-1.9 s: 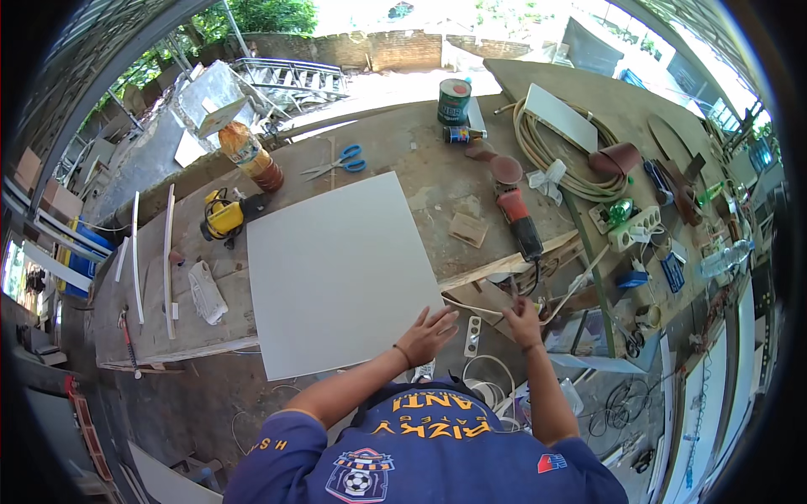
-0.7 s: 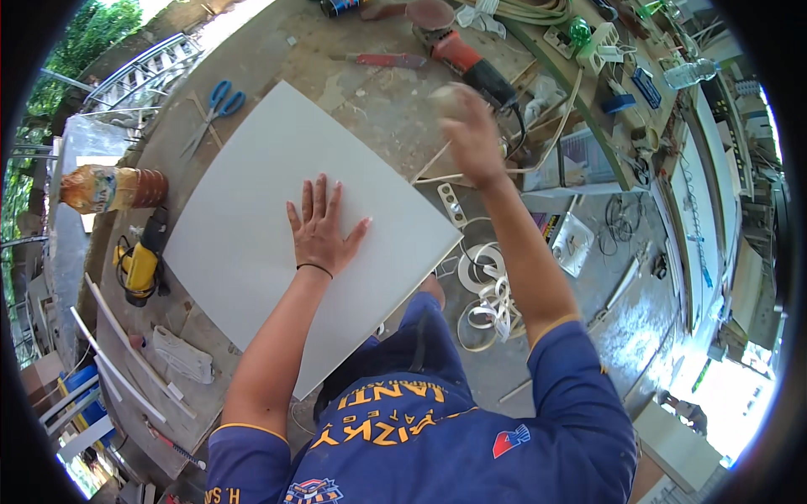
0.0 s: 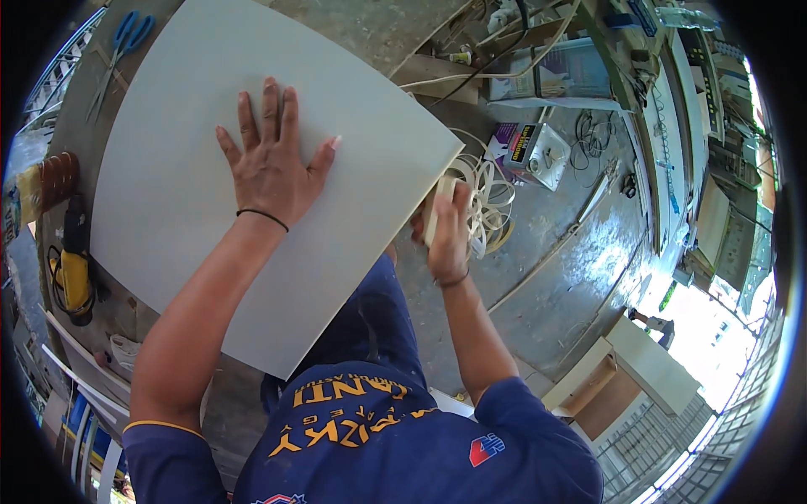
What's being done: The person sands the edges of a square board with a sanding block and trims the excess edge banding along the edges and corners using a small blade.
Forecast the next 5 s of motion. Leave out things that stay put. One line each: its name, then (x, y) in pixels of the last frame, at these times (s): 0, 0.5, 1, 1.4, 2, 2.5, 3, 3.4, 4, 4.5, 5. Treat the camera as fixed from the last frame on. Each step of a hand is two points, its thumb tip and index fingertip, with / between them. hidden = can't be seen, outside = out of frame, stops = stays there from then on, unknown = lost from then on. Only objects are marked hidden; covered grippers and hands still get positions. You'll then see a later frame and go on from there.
wooden sanding block: (438, 209) (459, 168) (409, 228) (405, 237) (345, 318) (359, 284) (321, 369) (335, 284) (325, 317) (388, 363) (186, 316)
right hand: (442, 194)/(437, 183) (464, 148)/(461, 147) (403, 224)/(406, 210) (408, 223)/(401, 210) (348, 303)/(345, 292) (370, 248)/(365, 241) (314, 377)/(320, 360) (328, 288)/(333, 274) (319, 315)/(324, 294) (394, 322)/(399, 295) (193, 309)/(191, 281)

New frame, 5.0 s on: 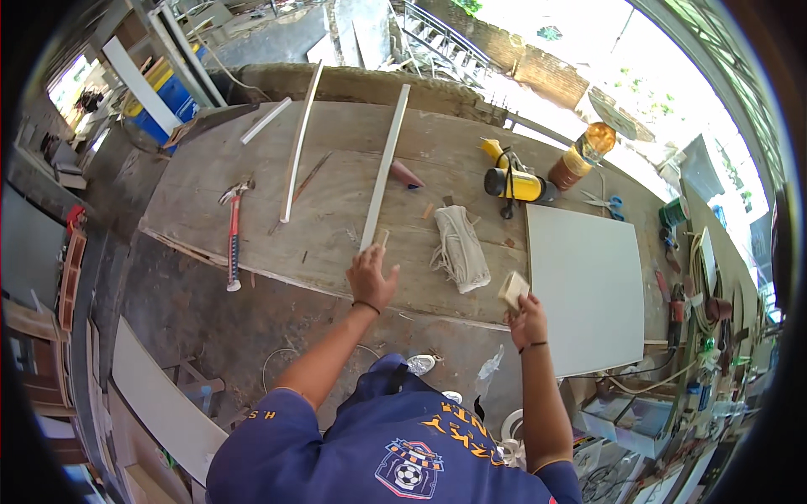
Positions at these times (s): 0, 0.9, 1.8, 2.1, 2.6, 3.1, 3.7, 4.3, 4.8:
wooden sanding block: (513, 290) (482, 218) stops
small white edge trimmer: (381, 238) (416, 262) (552, 397) (573, 389) (605, 390) (630, 373) (631, 373) (626, 377) (606, 379)
left hand: (397, 269)/(386, 249) (413, 269)/(407, 261) (532, 394)/(536, 388) (553, 387)/(561, 387) (538, 296)/(539, 278) (530, 300)/(540, 275) (534, 302)/(544, 276) (539, 305)/(545, 278) (543, 304)/(549, 277)
right hand: (523, 296)/(525, 289) (564, 365)/(573, 366) (544, 396)/(537, 385) (566, 392)/(561, 381) (593, 397)/(598, 390) (626, 378)/(630, 370) (630, 375)/(630, 370) (626, 379)/(626, 380) (605, 381)/(606, 381)

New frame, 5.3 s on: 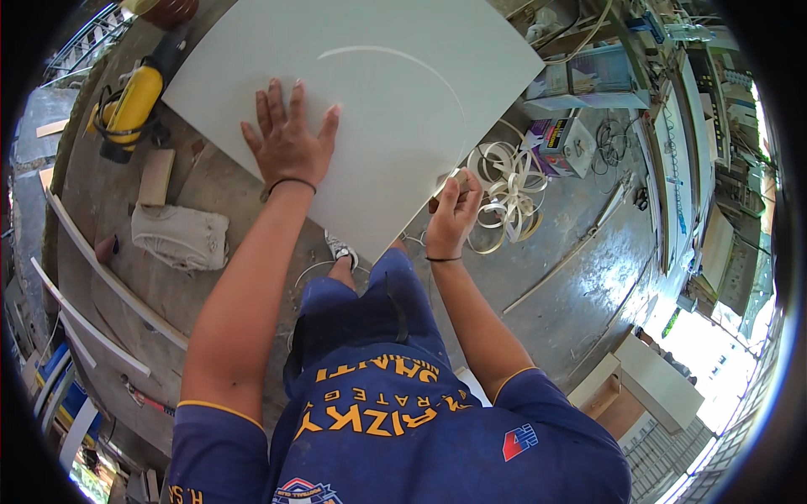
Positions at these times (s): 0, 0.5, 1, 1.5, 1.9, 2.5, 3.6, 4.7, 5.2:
small white edge trimmer: (456, 181) (393, 251) (394, 290) (395, 272) (395, 269) (397, 267) (414, 263) (398, 263) (401, 260)
thin curled edge banding strip: (410, 58) (413, 105) (398, 131) stops
right hand: (453, 181)/(460, 171) (390, 253)/(402, 240) (388, 298)/(399, 272) (389, 283)/(399, 262) (390, 278)/(402, 258) (391, 279)/(410, 265) (408, 270)/(431, 268) (394, 273)/(420, 275) (396, 269)/(422, 269)

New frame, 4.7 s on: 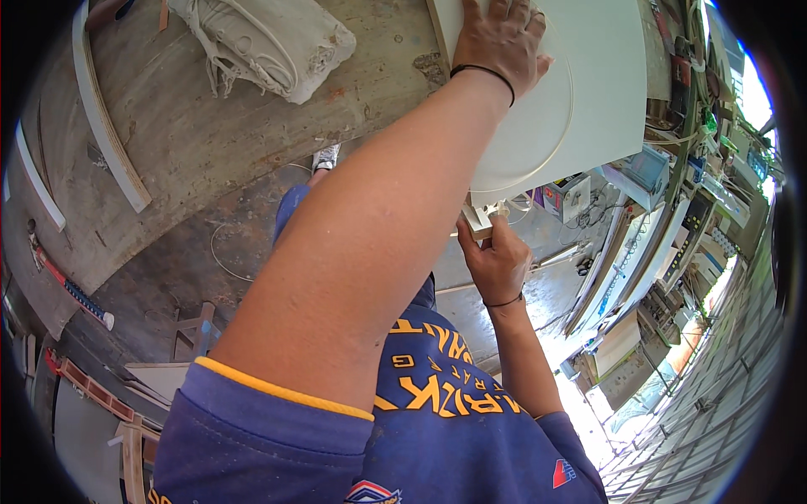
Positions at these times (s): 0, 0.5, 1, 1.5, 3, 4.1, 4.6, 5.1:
small white edge trimmer: (477, 218) (476, 215) (483, 206) (519, 240) (657, 162) (659, 56) stops
right hand: (459, 224)/(486, 240) (459, 220)/(485, 234) (466, 201)/(485, 208) (502, 240)/(508, 234) (622, 161)/(623, 152) (641, 60)/(655, 63) (599, 153)/(608, 146) (562, 210)/(582, 192)

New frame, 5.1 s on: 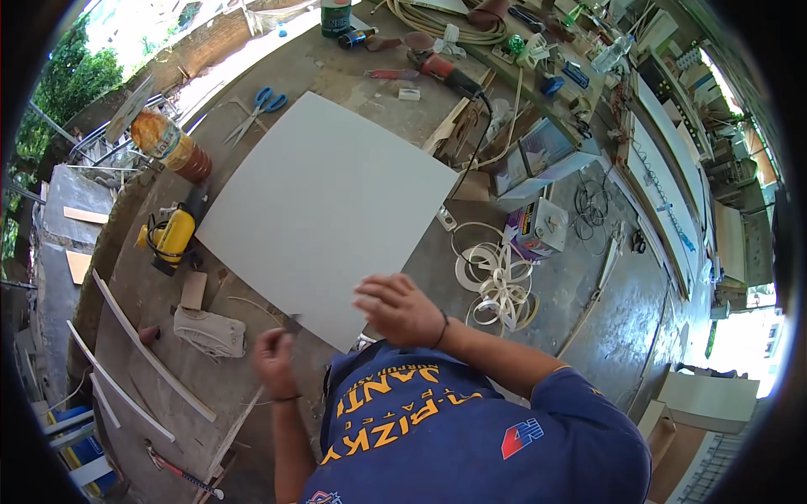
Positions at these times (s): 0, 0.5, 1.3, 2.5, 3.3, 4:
small metal blade: (294, 320) (408, 313) (411, 250) (438, 201) (454, 183) (440, 180)
left hand: (285, 336)/(280, 330) (398, 320)/(399, 315) (310, 259)/(278, 247) (310, 262)/(281, 247) unknown
right hand: (374, 319)/(361, 304) (429, 312)/(423, 316) (419, 257)/(422, 250) (443, 208)/(441, 207) (456, 188)/(459, 190) (450, 192)/(449, 191)

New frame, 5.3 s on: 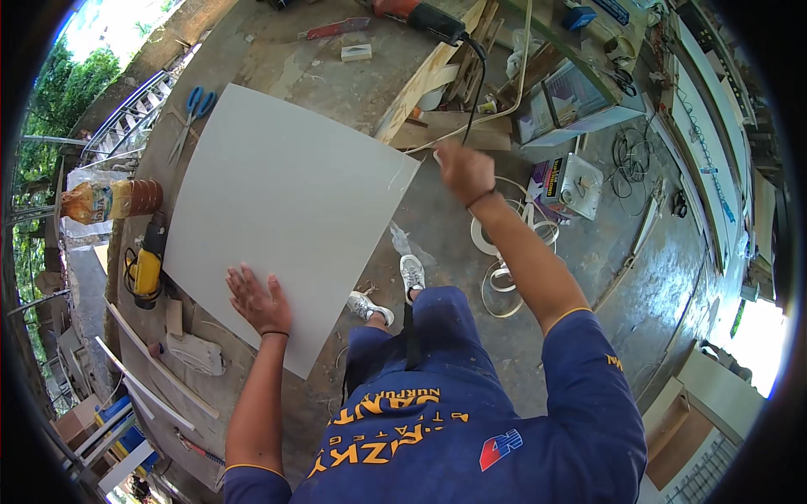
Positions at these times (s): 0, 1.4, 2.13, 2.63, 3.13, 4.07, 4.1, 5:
small metal blade: (431, 149) (384, 217) (388, 202) (403, 177) (417, 161) (404, 179) (415, 165) (395, 196)
right hand: (433, 163)/(436, 165) (401, 224)/(402, 224) (411, 192)/(415, 194) (415, 187)/(420, 185) (429, 173)/(430, 175) (417, 183)/(423, 183) (421, 176)/(428, 177) (409, 199)/(417, 198)

